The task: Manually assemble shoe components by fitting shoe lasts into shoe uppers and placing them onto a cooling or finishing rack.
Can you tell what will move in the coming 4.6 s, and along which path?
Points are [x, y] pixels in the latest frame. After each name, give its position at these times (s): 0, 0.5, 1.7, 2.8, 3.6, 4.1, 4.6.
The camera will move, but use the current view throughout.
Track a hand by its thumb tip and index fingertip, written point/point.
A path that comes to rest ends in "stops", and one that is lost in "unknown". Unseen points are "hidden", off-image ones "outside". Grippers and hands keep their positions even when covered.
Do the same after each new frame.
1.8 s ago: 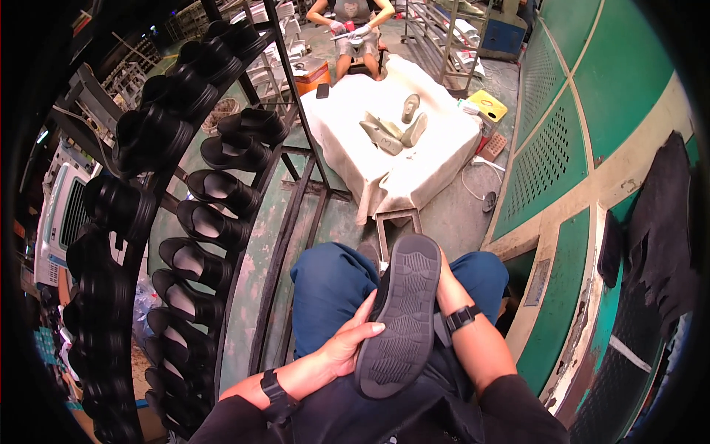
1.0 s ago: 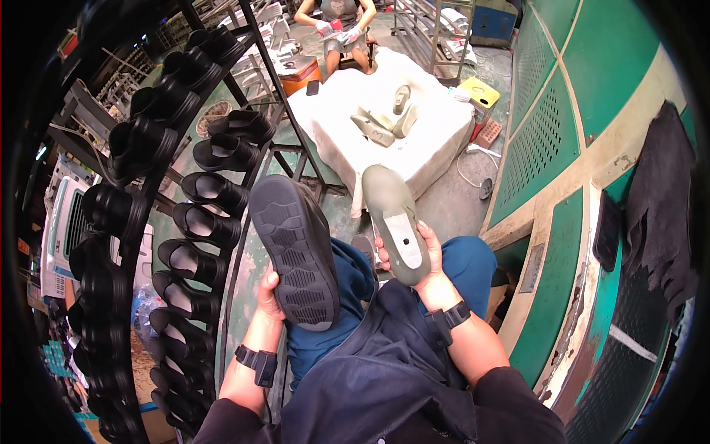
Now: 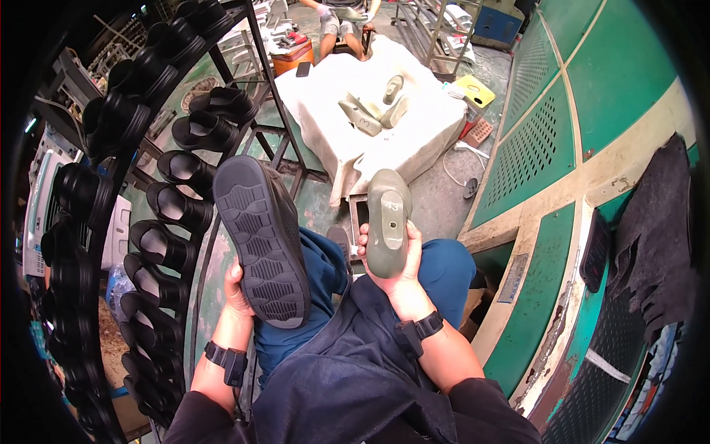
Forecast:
black slip-on shoe: [262, 240] hidden [261, 240] [295, 227] [231, 356] outside [156, 423]
right hand: [410, 221]/[373, 217] [408, 221]/[372, 216] [404, 221]/[367, 223] [335, 259]/[326, 230] [279, 279]/[264, 295] [329, 258]/[314, 269] [326, 251]/[312, 259]

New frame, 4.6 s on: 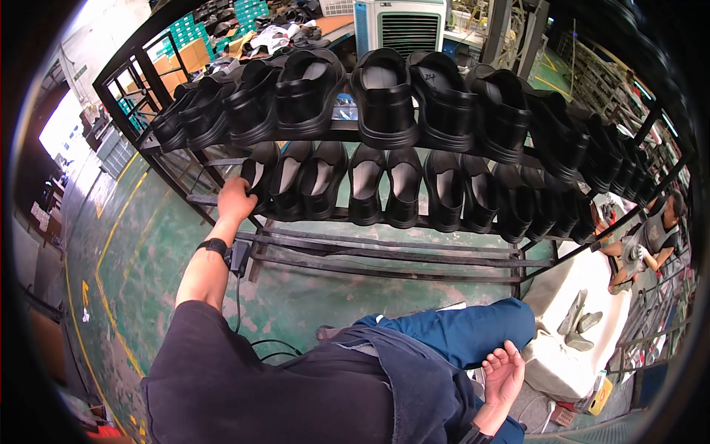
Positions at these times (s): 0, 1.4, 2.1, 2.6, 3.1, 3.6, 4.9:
left hand: [251, 198]/[247, 188] [525, 324]/[527, 324] [529, 344]/[531, 346] [528, 343]/[530, 346] [526, 353]/[529, 348] [519, 322]/[524, 319] outside

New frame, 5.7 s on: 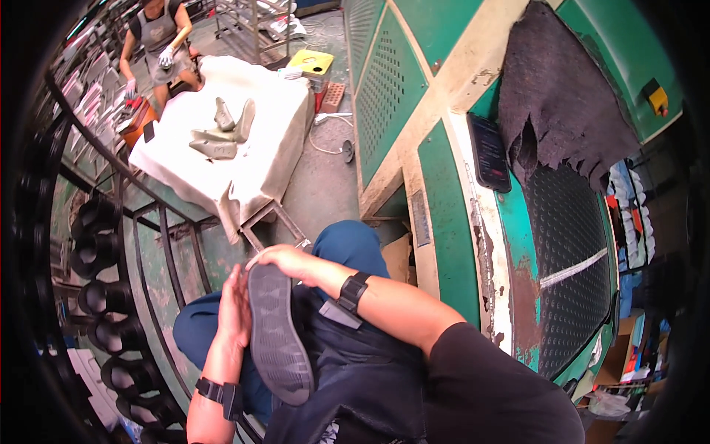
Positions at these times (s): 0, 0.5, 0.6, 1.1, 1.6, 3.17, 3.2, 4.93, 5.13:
black slip-on shoe: [280, 333] [276, 346] [272, 347] [275, 347] [271, 333] [198, 400] [199, 402] hidden hidden
left hand: [232, 273]/[244, 264] [238, 285]/[254, 280] [234, 291]/[249, 281] [226, 283]/[245, 276] [238, 345]/[290, 331] outside/[198, 399] outside/[196, 401] outside [228, 433]/[223, 426]
right hand: [261, 262]/[251, 269] [246, 285]/[243, 290] [244, 289]/[241, 293] [245, 277]/[239, 289] [254, 239]/[238, 260] [215, 180]/[206, 186] [212, 191]/[203, 198] [257, 375]/[235, 362] [187, 344]/[168, 322]

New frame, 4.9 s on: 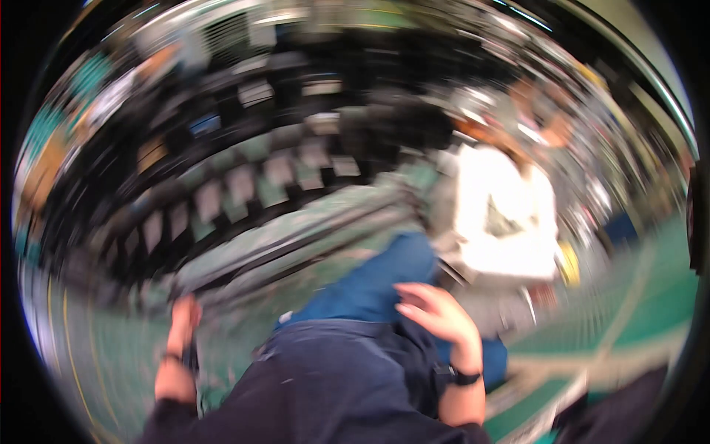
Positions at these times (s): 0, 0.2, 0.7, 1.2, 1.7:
left hand: [183, 295]/[189, 301] [262, 256]/[266, 251] [434, 237]/[438, 236] [430, 240]/[432, 239] [425, 239]/[426, 238]
right hand: [402, 308]/[400, 287] [460, 257]/[458, 236] [614, 388]/[617, 376] outside/[580, 442] [572, 433]/[565, 425]

